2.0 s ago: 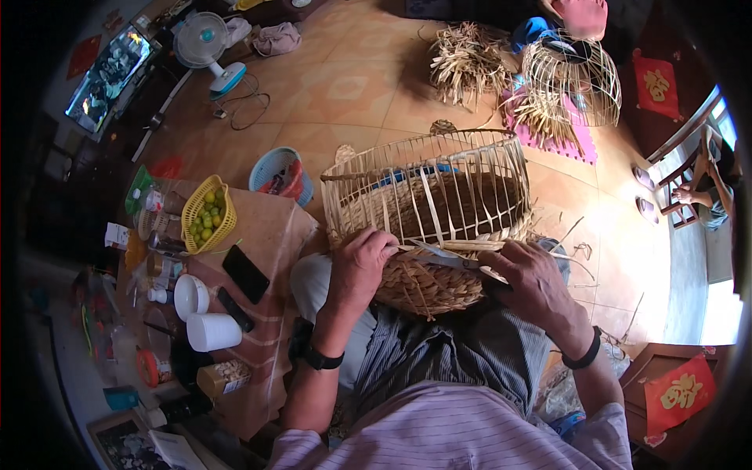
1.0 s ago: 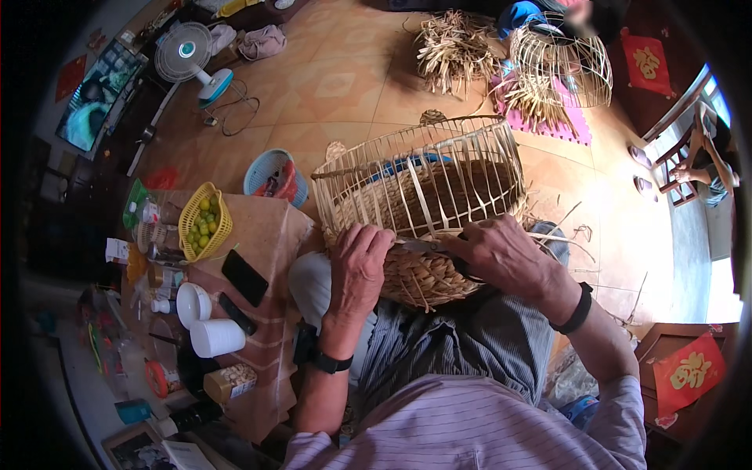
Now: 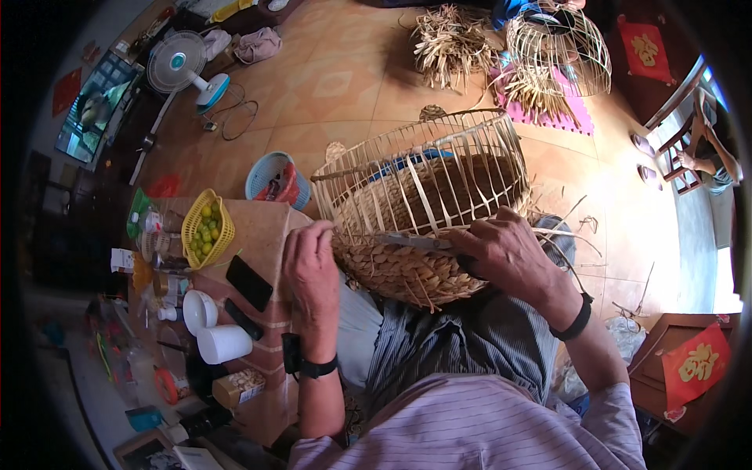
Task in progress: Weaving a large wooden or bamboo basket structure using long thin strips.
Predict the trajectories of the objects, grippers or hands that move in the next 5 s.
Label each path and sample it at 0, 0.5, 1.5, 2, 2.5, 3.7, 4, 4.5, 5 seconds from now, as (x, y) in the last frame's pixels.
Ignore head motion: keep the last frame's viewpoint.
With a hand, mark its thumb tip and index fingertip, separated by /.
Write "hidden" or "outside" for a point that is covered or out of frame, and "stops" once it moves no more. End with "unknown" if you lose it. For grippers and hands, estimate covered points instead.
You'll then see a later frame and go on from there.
black-handled scissors: (444, 246) (481, 217) (490, 269) (377, 286) (274, 248) stops
long dried straw weaving strips: (429, 244) (429, 244) (429, 244) (429, 244) (429, 244) (464, 244) (469, 248) (481, 250) (483, 249)
left hand: (330, 236)/(329, 228) (381, 257)/(374, 236) (364, 244)/(369, 242) (398, 296)/(393, 282) (276, 242)/(269, 242) (398, 253)/(399, 235) (397, 247)/(401, 235) (392, 250)/(404, 231) (411, 259)/(423, 228)
right hand: (467, 257)/(454, 236) (476, 259)/(482, 221) (481, 292)/(491, 266) (410, 321)/(396, 290) (432, 331)/(423, 322) (481, 241)/(481, 222) (487, 246)/(486, 236) (478, 253)/(486, 240) (471, 269)/(477, 251)

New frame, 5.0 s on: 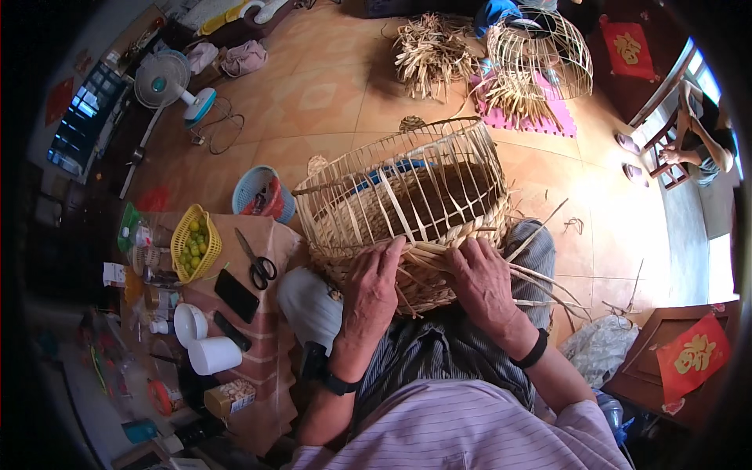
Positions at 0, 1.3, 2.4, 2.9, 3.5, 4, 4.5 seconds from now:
long dried straw weaving strips: (458, 256) (517, 255) (440, 194) (419, 171) (412, 188) (444, 212) (441, 206)
left hand: (388, 269)/(399, 238) (419, 256)/(415, 238) (436, 249)/(414, 214) (433, 264)/(424, 251) (418, 247)/(417, 235) (432, 239)/(421, 238) (413, 250)/(413, 230)
right hand: (449, 276)/(454, 259) (639, 266)/(622, 286) (413, 202)/(410, 201) (411, 201)/(412, 190) (429, 209)/(434, 191) (472, 254)/(479, 246) (445, 233)/(440, 225)

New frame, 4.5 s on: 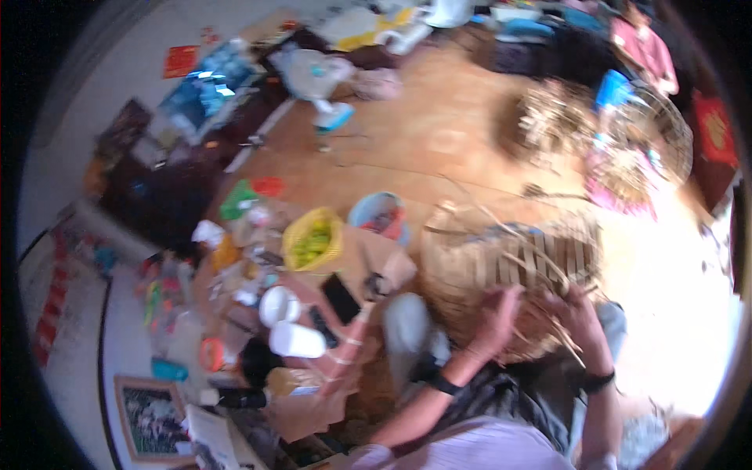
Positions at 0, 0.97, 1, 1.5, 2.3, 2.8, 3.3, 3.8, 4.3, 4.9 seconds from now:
long dried straw weaving strips: (546, 270) (555, 296) (556, 294) (580, 310) (565, 310) (562, 338) (625, 276) (616, 301) (606, 328) (571, 342)
left hand: (513, 303)/(518, 286) (513, 307)/(519, 286) (515, 309)/(521, 287) (513, 304)/(519, 284) (521, 318)/(531, 293) (519, 316)/(525, 295) (523, 306)/(525, 297) (517, 308)/(518, 293) (511, 306)/(520, 291) (519, 297)/(521, 288)
right hand: (545, 294)/(542, 287) (589, 298)/(575, 304) (598, 298)/(584, 302) (637, 312)/(631, 304) (541, 339)/(554, 325) (595, 373)/(583, 380) (531, 314)/(542, 296) (532, 305)/(534, 295) (538, 303)/(546, 293) (539, 325)/(540, 316)

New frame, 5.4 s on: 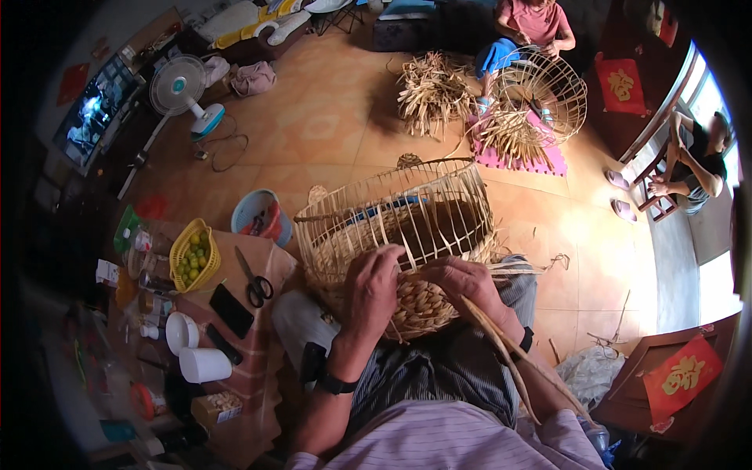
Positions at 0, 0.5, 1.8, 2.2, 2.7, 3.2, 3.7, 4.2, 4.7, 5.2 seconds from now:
long dried straw weaving strips: (484, 322) (480, 307) (472, 284) (472, 290) (459, 315) (444, 332) (417, 301) (417, 297) (418, 285) (426, 255)
left hand: (391, 267)/(401, 245) (408, 260)/(408, 241) (417, 259)/(416, 255) (420, 253)/(413, 260) (414, 253)/(410, 256) (413, 250)/(408, 236) (406, 247)/(413, 220) (409, 250)/(418, 221) (415, 242)/(414, 227) (417, 241)/(414, 229)
right hand: (439, 289)/(424, 277) (433, 268)/(430, 256) (436, 275)/(444, 265) (429, 273)/(433, 266) (432, 278)/(425, 265) (427, 289)/(427, 280) (432, 252)/(431, 237) (426, 245)/(429, 235) (423, 232)/(433, 226) (440, 213)/(443, 210)

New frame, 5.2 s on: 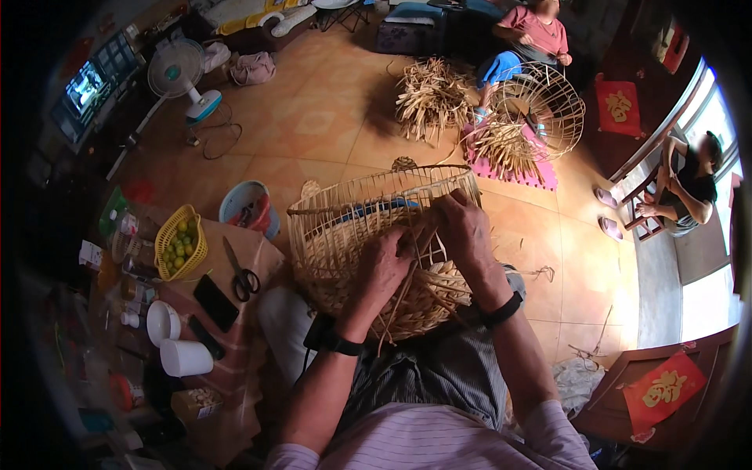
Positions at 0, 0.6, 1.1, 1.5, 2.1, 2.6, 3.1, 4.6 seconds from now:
long dried straw weaving strips: (417, 258) (433, 232) (455, 199) (455, 188) (404, 205) (404, 208) (409, 207) (439, 283)
left hand: (410, 244)/(407, 233) (410, 248)/(406, 235) (413, 248)/(410, 231) (403, 261)/(396, 252) (412, 276)/(409, 265) (402, 281)/(408, 269) (407, 272)/(404, 259) (411, 272)/(403, 269)
right hand: (434, 218)/(437, 215) (444, 225)/(434, 229) (483, 182)/(477, 160) (435, 258)/(422, 230) (429, 275)/(431, 245) (429, 283)/(430, 264) (426, 287)/(428, 275) (437, 331)/(436, 319)

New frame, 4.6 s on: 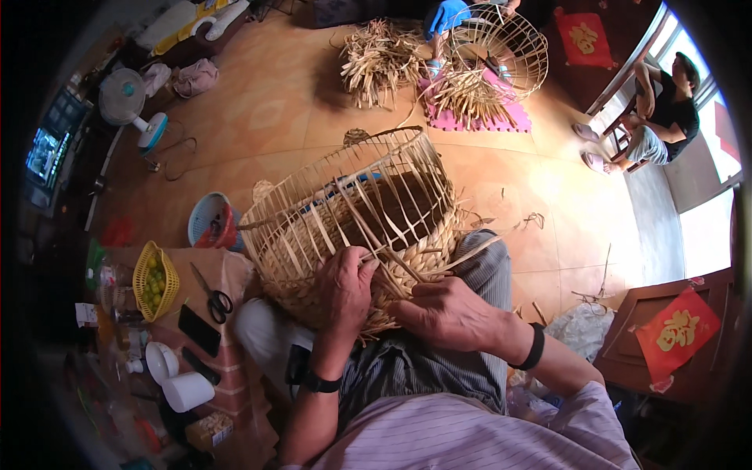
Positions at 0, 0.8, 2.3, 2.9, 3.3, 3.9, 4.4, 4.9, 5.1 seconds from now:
large woven basket with bamboo ribs: (350, 229) (367, 227) (368, 219) (354, 225) (347, 233) (342, 243) stops
long dried straw weaving strips: (405, 268) (449, 254) (417, 294) (430, 256) (436, 255) (447, 252) stops
left hand: (375, 260)/(365, 257) (342, 253)/(339, 247) (320, 242)/(316, 239) (345, 240)/(341, 240) (355, 238)/(352, 238) (363, 244)/(361, 237) (374, 243)/(367, 243) stops
right hand: (413, 322)/(407, 311) (511, 254)/(520, 254) (489, 312)/(483, 316) (451, 282)/(454, 273) (453, 272)/(460, 268) (463, 260)/(464, 256) (469, 258)/(470, 257) (467, 257)/(467, 249) (469, 257)/(468, 249)

